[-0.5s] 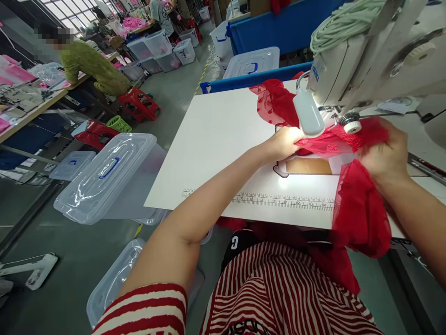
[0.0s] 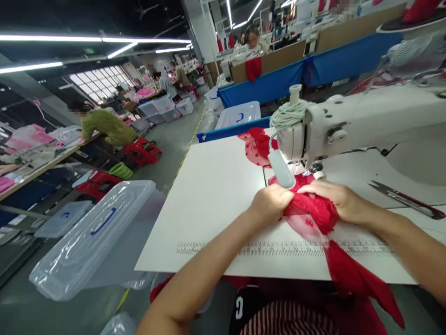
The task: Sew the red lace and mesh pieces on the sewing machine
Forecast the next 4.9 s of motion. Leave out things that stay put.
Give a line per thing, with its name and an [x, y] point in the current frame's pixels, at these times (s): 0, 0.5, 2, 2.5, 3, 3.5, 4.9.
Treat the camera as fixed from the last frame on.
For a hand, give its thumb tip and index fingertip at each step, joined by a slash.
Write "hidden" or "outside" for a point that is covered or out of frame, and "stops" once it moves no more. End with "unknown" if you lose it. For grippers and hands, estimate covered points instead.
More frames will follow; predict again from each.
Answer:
red lace and mesh piece: [309, 207] [311, 215] [309, 215] stops
left hand: [284, 198]/[286, 204] [290, 199]/[292, 201] [310, 229]/[293, 197] [310, 229]/[294, 197] [306, 218]/[292, 194] [301, 210]/[287, 196] [313, 228]/[298, 199]
right hand: [308, 200]/[302, 199] [306, 195]/[309, 207] [305, 196]/[303, 204] [307, 194]/[305, 203] [305, 193]/[309, 204] [301, 197]/[301, 201] [308, 190]/[307, 202]

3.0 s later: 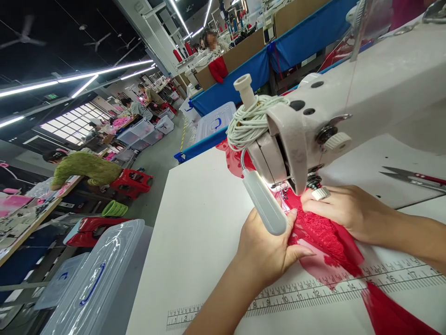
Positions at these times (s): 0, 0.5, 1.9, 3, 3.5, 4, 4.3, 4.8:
red lace and mesh piece: [321, 237] [317, 234] [320, 238] [311, 211] [309, 213] [311, 231] [313, 234] [314, 239]
left hand: [322, 255]/[294, 213] [311, 242]/[288, 215] [335, 267]/[303, 220] [275, 205]/[277, 220] unknown
right hand: [310, 210]/[319, 223] [306, 215]/[307, 218] [312, 206]/[315, 221] [306, 213]/[328, 230] [307, 212]/[320, 224] [318, 215]/[305, 226] [320, 213]/[319, 230] [315, 219]/[303, 219]

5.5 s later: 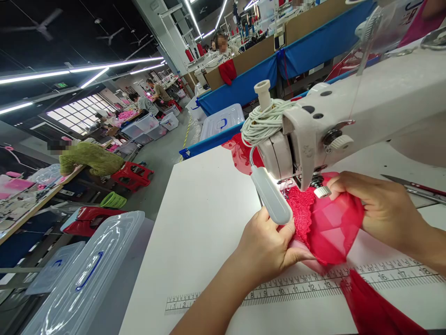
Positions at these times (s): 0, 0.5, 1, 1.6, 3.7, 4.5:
red lace and mesh piece: [317, 221] [315, 234] [316, 233] [316, 229] [310, 225] [313, 224]
left hand: [321, 259]/[289, 230] [329, 269]/[296, 222] [326, 266]/[298, 218] [321, 258]/[298, 215] stops
right hand: [342, 193]/[341, 205] [315, 216]/[316, 229] [315, 215]/[319, 227] [317, 209]/[315, 220] unknown

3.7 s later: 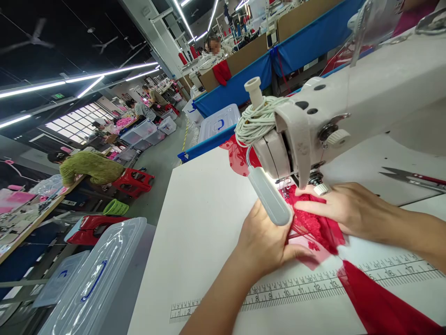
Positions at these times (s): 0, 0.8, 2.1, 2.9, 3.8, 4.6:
red lace and mesh piece: [312, 223] [315, 222] [304, 209] [294, 199] [299, 209] [301, 208]
left hand: [327, 260]/[296, 210] [328, 258]/[297, 214] [280, 219]/[291, 225] [289, 211]/[294, 219] [284, 219]/[290, 230] [345, 274]/[302, 214]

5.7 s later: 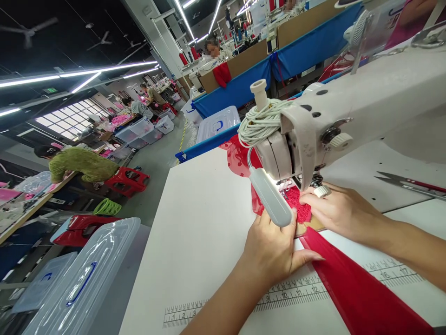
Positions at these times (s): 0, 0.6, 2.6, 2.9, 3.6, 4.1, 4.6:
red lace and mesh piece: [295, 203] [293, 199] [272, 195] [254, 185] [250, 213] [234, 223] [234, 267]
red mesh fabric piece: [355, 290] [355, 290] hidden [340, 271] [332, 277] outside outside
red lace and mesh piece: [238, 156] [238, 156] [238, 156] [238, 156] [218, 182] [191, 188] [218, 192]
left hand: [336, 264]/[295, 212] [327, 260]/[293, 213] [320, 242]/[294, 208] [279, 213]/[274, 198] [218, 202]/[215, 203] [181, 212]/[203, 206] [187, 292]/[218, 258]
right hand: [315, 202]/[309, 211] [314, 199]/[300, 205] unknown

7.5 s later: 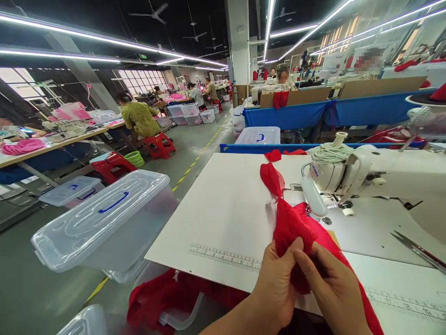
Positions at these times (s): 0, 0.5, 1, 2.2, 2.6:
red lace and mesh piece: [291, 237] [295, 252] [292, 252] [309, 273] [310, 256]
left hand: [307, 238]/[305, 243] [295, 210]/[297, 217] [289, 198]/[284, 211] [312, 216]/[299, 227] [295, 206]/[294, 213]
right hand: [295, 248]/[311, 277] [305, 262]/[321, 288] [296, 278]/[310, 300] [316, 266]/[328, 292] [329, 238]/[321, 239]

